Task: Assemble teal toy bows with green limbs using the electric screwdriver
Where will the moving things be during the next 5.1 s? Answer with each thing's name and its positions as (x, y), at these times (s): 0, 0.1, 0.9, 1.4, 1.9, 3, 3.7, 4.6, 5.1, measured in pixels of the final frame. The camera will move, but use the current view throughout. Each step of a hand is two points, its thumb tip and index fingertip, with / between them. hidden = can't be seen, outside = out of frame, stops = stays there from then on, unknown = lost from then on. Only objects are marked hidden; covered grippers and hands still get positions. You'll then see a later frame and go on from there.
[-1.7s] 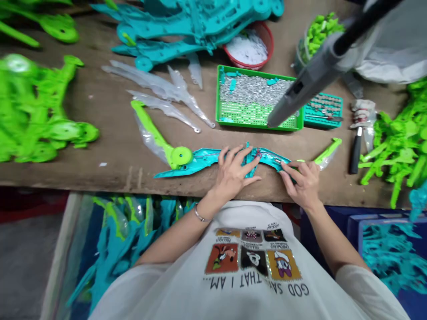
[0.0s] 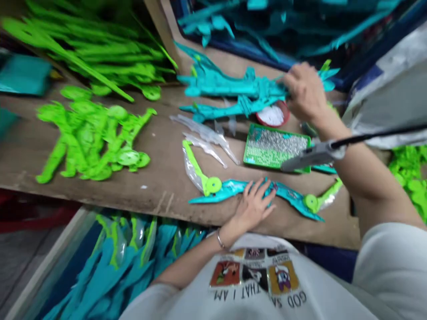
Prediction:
teal bow cover shell: (252, 86) (271, 91) (342, 223) (323, 203) (279, 190) (268, 199) (273, 197) (266, 201) (264, 203)
left hand: (274, 207)/(276, 192) (274, 207)/(276, 192) (272, 211)/(272, 199) (271, 212)/(274, 200) (270, 215)/(271, 206) (271, 217)/(268, 207) (270, 217)/(271, 205) (211, 232)/(207, 228) (201, 187)/(192, 173)
right hand: (285, 93)/(281, 88) (311, 101)/(309, 94) (351, 237)/(352, 232) (328, 215)/(325, 200) (290, 203)/(282, 183) (278, 206)/(272, 190) (281, 205)/(278, 187) (277, 207)/(272, 191) (276, 209)/(269, 188)

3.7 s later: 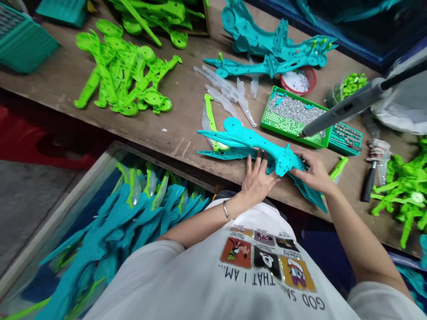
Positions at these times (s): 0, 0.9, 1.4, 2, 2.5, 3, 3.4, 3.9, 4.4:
teal bow cover shell: (284, 160) (276, 163) (274, 164) (274, 162) (277, 164) (278, 163) (279, 163) (278, 157) (279, 156)
left hand: (277, 180)/(279, 170) (221, 173)/(219, 168) (215, 136)/(208, 123) (269, 154)/(269, 142) (280, 166)/(279, 152) (281, 167)/(282, 151) (283, 168)/(284, 155) (326, 173)/(301, 173) (325, 170)/(300, 171)
right hand: (290, 169)/(290, 153) (285, 171)/(283, 156) (284, 173)/(280, 153) (283, 173)/(279, 150) (277, 184)/(275, 181) (278, 172)/(274, 172) (280, 168)/(272, 168) (277, 164)/(273, 162) (330, 192)/(315, 188)

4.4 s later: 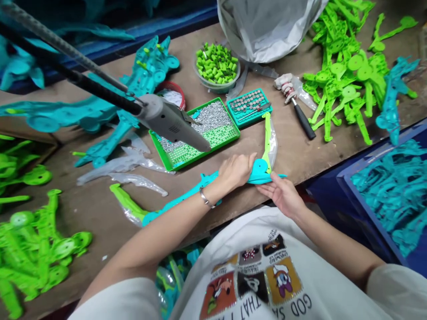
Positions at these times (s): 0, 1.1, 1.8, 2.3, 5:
teal bow body with green limbs: (207, 189) (204, 192) (193, 192) (195, 191) (200, 190)
teal bow cover shell: (207, 186) (203, 189) (192, 188) (197, 187) (203, 185)
grey electric screwdriver: (172, 123) (172, 123) (172, 123) (214, 99) (188, 121)
left hand: (257, 153)/(247, 167) (255, 167)/(250, 174) (250, 183)/(253, 177) (255, 184)/(255, 178) (256, 181)/(264, 188)
right hand: (270, 174)/(262, 176) (268, 182)/(267, 187) (212, 158)/(212, 116) (196, 110)/(200, 102) (198, 122)/(204, 111)

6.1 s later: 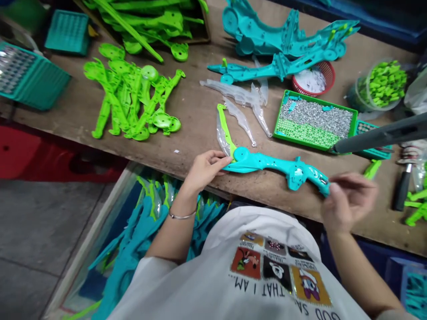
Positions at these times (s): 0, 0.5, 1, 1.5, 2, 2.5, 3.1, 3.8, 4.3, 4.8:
teal bow body with green limbs: (296, 176) (301, 179) (310, 186) (317, 181) (324, 182) (324, 180) (320, 176) (320, 170) (323, 168) (321, 166)
teal bow cover shell: (296, 172) (302, 177) (311, 182) (318, 177) (325, 179) (324, 177) (320, 172) (320, 166) (323, 165) (321, 163)
grey electric screwdriver: (384, 136) (384, 136) (384, 136) (384, 136) (384, 136) (384, 136) (384, 136) (384, 136) (384, 136) (371, 120)
left hand: (232, 159)/(227, 157) (238, 171)/(234, 166) (255, 175)/(248, 171) (260, 172)/(251, 168) (267, 174)/(255, 173) (268, 176)/(259, 176) (260, 183)/(256, 187) (255, 176)/(254, 177) (258, 173)/(255, 175) (260, 168)/(258, 168)
right hand: (327, 182)/(345, 176) (263, 166)/(260, 166) (264, 173)/(263, 174) (299, 168)/(291, 170) (288, 171)/(285, 172) (277, 176)/(276, 175) (277, 169)/(276, 171) (300, 156)/(291, 159) (300, 160)/(294, 164) (332, 122)/(352, 105)

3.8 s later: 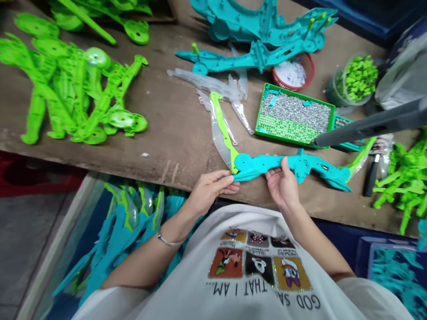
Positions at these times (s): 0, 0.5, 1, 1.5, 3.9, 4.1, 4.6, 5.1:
teal bow body with green limbs: (300, 167) (302, 165) (301, 163) (300, 163) (297, 164) (302, 166) (285, 165) (285, 165)
teal bow cover shell: (300, 164) (303, 162) (301, 160) (301, 160) (296, 162) (302, 163) (287, 162) (287, 162)
grey electric screwdriver: (370, 126) (370, 126) (343, 120) (342, 115) (327, 149) (400, 149) (409, 133) (380, 126)
left hand: (236, 178)/(236, 178) (239, 175)/(237, 176) (241, 169)/(240, 168) (241, 166)/(241, 166) (239, 166)/(243, 165) (237, 173)/(241, 168) (213, 181)/(211, 173) (261, 125)/(262, 126)
right hand: (281, 155)/(272, 158) (281, 159)/(276, 163) (310, 121)/(327, 103) (309, 105)/(313, 102) (269, 157)/(268, 139) (337, 143)/(335, 136) (360, 125)/(363, 120) (329, 143)/(351, 115)

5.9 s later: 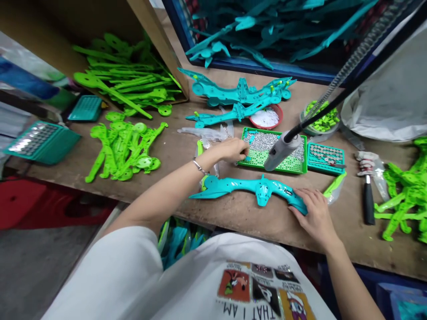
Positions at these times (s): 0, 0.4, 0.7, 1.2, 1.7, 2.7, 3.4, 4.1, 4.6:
grey electric screwdriver: (282, 151) (282, 151) (282, 151) (282, 151) (282, 151) (282, 151) (282, 151) (282, 151) (324, 139)
small teal cap: (246, 151) (243, 147) (253, 185) (290, 204) (292, 192) (291, 190) hidden hidden hidden
left hand: (241, 156)/(244, 157) (236, 149)/(242, 144) (249, 187)/(255, 182) (283, 208)/(290, 208) (289, 192)/(295, 193) (288, 189)/(295, 189) (287, 207)/(298, 199) (290, 206)/(294, 199) (290, 209)/(294, 196)
right hand: (291, 205)/(293, 190) (290, 206)/(293, 189) (295, 205)/(298, 193) (296, 210)/(295, 208) (306, 198)/(306, 195) (306, 198)/(304, 195) (303, 202)/(304, 197) (284, 176)/(308, 146) (305, 144)/(316, 127)

